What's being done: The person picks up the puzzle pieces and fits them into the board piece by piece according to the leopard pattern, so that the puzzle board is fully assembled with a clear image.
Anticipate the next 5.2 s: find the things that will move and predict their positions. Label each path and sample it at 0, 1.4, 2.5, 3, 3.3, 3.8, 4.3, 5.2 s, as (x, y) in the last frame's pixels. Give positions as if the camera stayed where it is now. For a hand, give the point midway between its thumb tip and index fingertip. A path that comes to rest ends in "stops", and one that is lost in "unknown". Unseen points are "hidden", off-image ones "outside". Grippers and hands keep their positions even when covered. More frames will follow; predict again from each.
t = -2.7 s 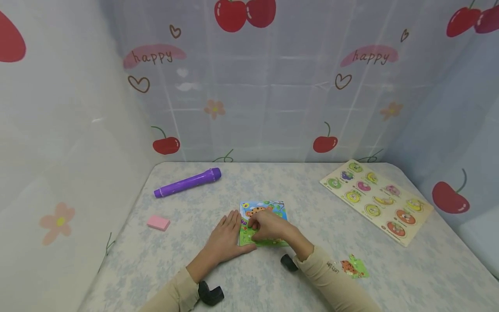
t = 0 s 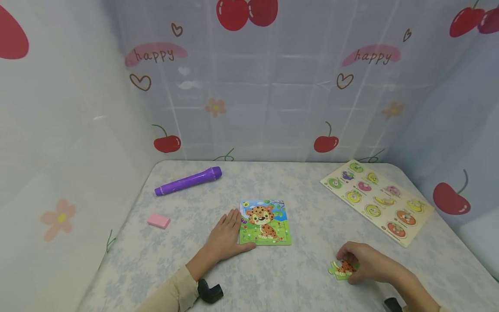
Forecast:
orange leopard body puzzle piece: (344, 268) (342, 264) (325, 248) (316, 240) (308, 234) (289, 227) (270, 229) (266, 232)
right hand: (345, 271) (342, 267) (328, 250) (319, 241) (311, 236) (292, 230) (274, 231) (269, 234)

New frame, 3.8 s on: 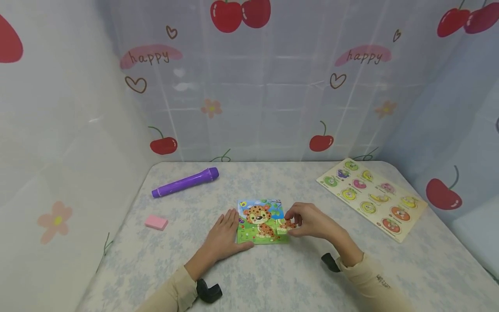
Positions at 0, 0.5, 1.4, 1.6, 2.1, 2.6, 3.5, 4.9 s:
orange leopard body puzzle piece: (286, 225) (268, 228) (264, 231) stops
right hand: (289, 228) (271, 230) (266, 233) (266, 233) (268, 230) (267, 233) (280, 236) (353, 264)

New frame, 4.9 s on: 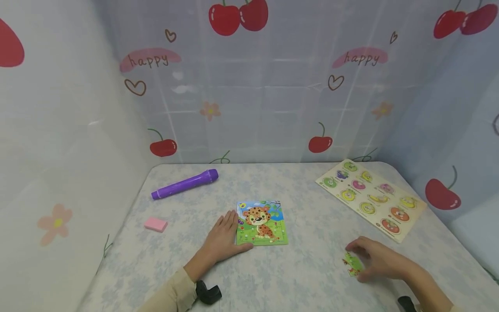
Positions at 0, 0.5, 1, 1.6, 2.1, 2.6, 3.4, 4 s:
green puzzle piece with leopard tail: (353, 263) (353, 264) (351, 256) (341, 248) (320, 238) (298, 229) (277, 230) (277, 232)
right hand: (352, 265) (355, 266) (354, 260) (343, 251) (322, 239) (301, 231) (279, 231) (278, 232)

